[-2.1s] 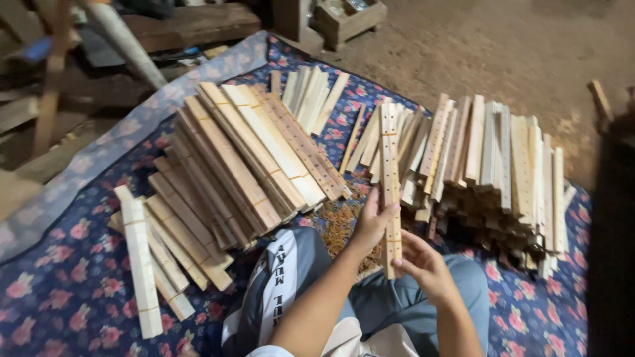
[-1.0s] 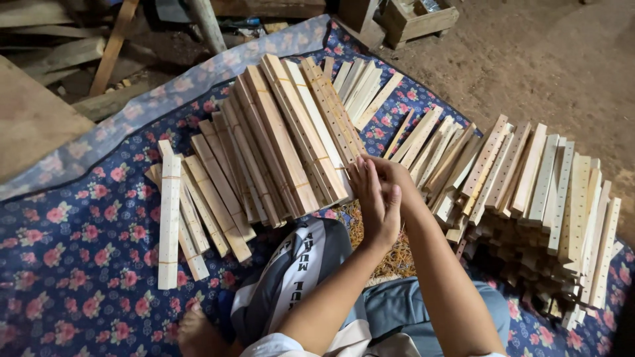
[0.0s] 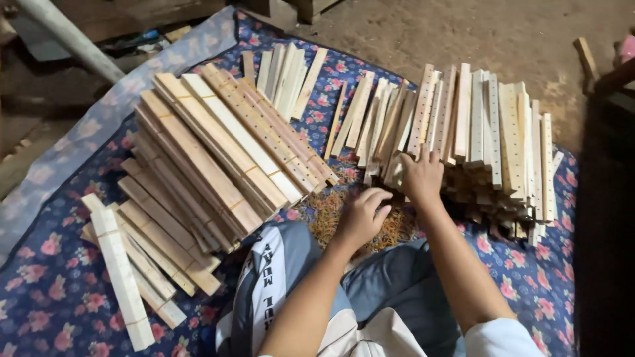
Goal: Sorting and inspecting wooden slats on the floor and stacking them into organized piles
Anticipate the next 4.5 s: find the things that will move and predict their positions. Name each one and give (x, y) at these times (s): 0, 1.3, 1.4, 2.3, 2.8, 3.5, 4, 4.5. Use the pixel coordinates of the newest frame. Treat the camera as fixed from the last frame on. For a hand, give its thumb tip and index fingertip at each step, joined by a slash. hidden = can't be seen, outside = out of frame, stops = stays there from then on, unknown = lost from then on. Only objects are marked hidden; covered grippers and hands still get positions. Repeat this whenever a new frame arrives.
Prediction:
left hand: (390, 208)/(392, 198) (400, 188)/(396, 168) (397, 190)/(393, 165) (387, 187)/(384, 167) (388, 193)/(381, 178) (384, 191)/(374, 180) (382, 191)/(370, 183) (387, 200)/(383, 184)
right hand: (400, 174)/(401, 157) (434, 172)/(425, 162) (427, 182)/(422, 172) (419, 172)/(413, 162) (400, 182)/(388, 178) (381, 222)/(369, 211) (383, 196)/(386, 188) (390, 191)/(394, 181)

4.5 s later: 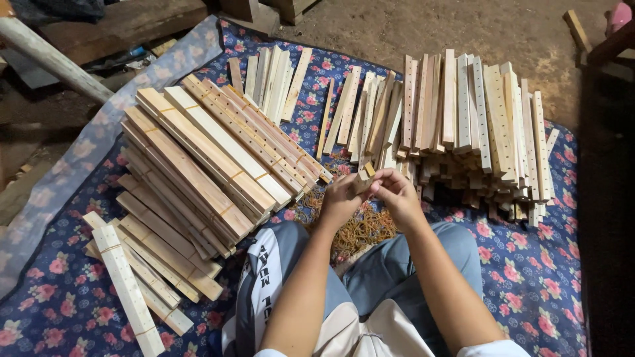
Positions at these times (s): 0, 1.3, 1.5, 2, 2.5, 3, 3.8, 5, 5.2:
bundle of pale drilled slats: (362, 183) (369, 186) (368, 180) (372, 181) (372, 183) (370, 180) (393, 164) (451, 137) (447, 136)
left hand: (371, 194)/(365, 179) (375, 196)/(371, 189) (371, 188)/(370, 181) (380, 192)/(368, 197) (380, 195)/(373, 182) (375, 192)/(370, 188) (377, 208)/(372, 188) (371, 197)/(379, 191) (368, 202)/(377, 192)
right hand: (371, 185)/(374, 175) (381, 186)/(361, 145) (384, 181)/(400, 144) (397, 179)/(425, 150) (364, 177)/(372, 139) (360, 192)/(367, 179) (391, 154)/(395, 143) (515, 77)/(500, 78) (511, 79)/(498, 81)

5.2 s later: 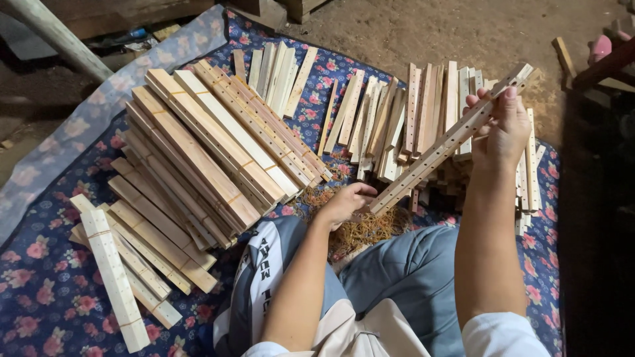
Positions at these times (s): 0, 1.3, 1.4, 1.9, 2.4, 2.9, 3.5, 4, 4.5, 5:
bundle of pale drilled slats: (449, 141) (362, 155) (366, 158) (379, 162) (374, 167) (378, 167) (385, 196) (379, 179) (382, 181) (379, 165)
left hand: (366, 201)/(375, 191) (375, 181)/(381, 183) (379, 185)/(381, 186) (382, 197)/(378, 190) (392, 203)/(383, 192) (392, 209)/(383, 195) (389, 185)/(399, 206) (386, 193)/(382, 159) (376, 196)/(382, 184) (385, 183)/(375, 163)
right hand: (515, 91)/(502, 92) (377, 212)/(389, 192) (380, 205)/(385, 195) (409, 203)/(406, 200) (404, 208)/(409, 203) (414, 209)/(416, 203) (396, 223)/(377, 215) (394, 195)/(390, 152) (375, 193)/(383, 149) (390, 202)/(392, 186)

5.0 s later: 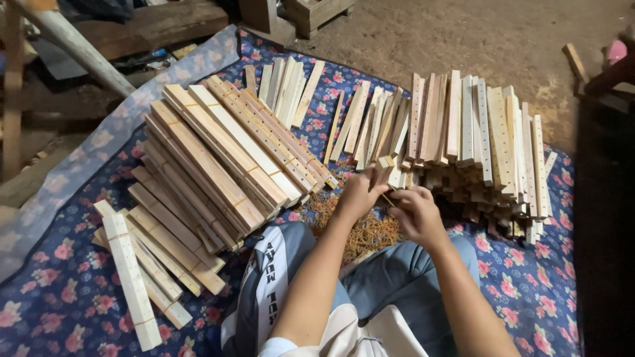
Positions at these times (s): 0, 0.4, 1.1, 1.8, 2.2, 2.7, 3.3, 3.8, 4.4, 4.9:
bundle of pale drilled slats: (381, 174) (398, 178) (420, 172) (421, 204) (422, 206) (419, 189) (409, 187) (406, 176) (276, 167) (177, 146)
left hand: (387, 191)/(377, 172) (390, 194)/(379, 171) (384, 192)/(381, 167) (385, 195)/(385, 170) (378, 195)/(384, 170) (392, 166)/(384, 151) (383, 141)/(377, 128) (378, 131)/(369, 116) (332, 185)/(305, 151) (292, 178)/(264, 143)
right hand: (391, 209)/(392, 193) (411, 176)/(428, 161) (372, 185)/(382, 164) (380, 194)/(387, 184) (376, 194)/(383, 180) (372, 216)/(370, 205) (370, 226)/(366, 202) (370, 222)/(368, 202) (333, 201)/(329, 182) (295, 167)/(291, 154)

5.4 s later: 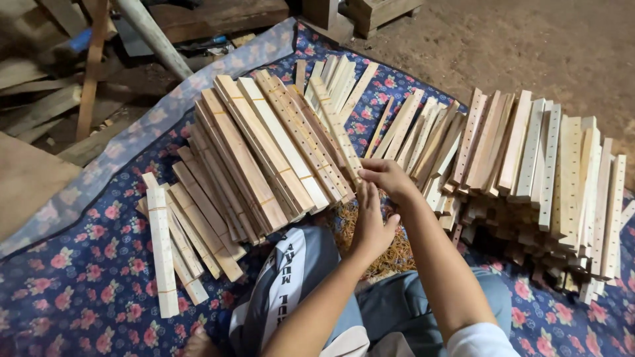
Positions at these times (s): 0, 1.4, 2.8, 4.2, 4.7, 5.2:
bundle of pale drilled slats: (339, 137) (342, 131) (342, 131) (362, 121) (348, 131) (359, 140)
left hand: (396, 215)/(371, 184) (401, 235)/(392, 203) (390, 239)/(392, 225) (395, 234)/(393, 225) (393, 235)/(391, 229) (394, 236)/(391, 230)
right hand: (358, 174)/(357, 163) (402, 190)/(402, 177) (361, 192)/(364, 183) (369, 157)/(375, 166) (355, 180)/(369, 170) (357, 178)/(375, 151)

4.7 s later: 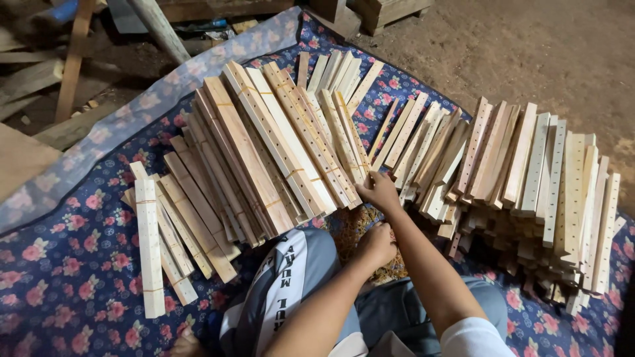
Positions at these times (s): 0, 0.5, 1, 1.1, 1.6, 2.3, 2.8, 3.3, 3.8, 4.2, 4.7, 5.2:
bundle of pale drilled slats: (351, 138) (361, 147) stops
bunch of pinkish drilled slats: hidden hidden (474, 143) (474, 143) (503, 146) (424, 217) (406, 208) (406, 210) (425, 226) (421, 216) (406, 215) (411, 218)
left hand: (391, 246)/(389, 239) (393, 248)/(389, 241) (398, 249)/(397, 232) (398, 250)/(397, 233) (404, 241)/(407, 224) (430, 225)/(431, 202) (426, 220)/(419, 193) (424, 222)/(421, 193) (428, 226)/(425, 199) (426, 231)/(424, 200) (421, 220)/(423, 200) (424, 226)/(426, 202)
right hand: (353, 186)/(367, 176) (357, 186)/(376, 158) (442, 182)/(440, 180) (441, 187)/(443, 175) (519, 164)/(512, 155) (473, 195)/(467, 189) (469, 192)/(471, 192) (593, 169)/(628, 163) (464, 212)/(470, 209) (433, 216)/(433, 209) (406, 241)/(400, 242) (426, 224)/(429, 213)

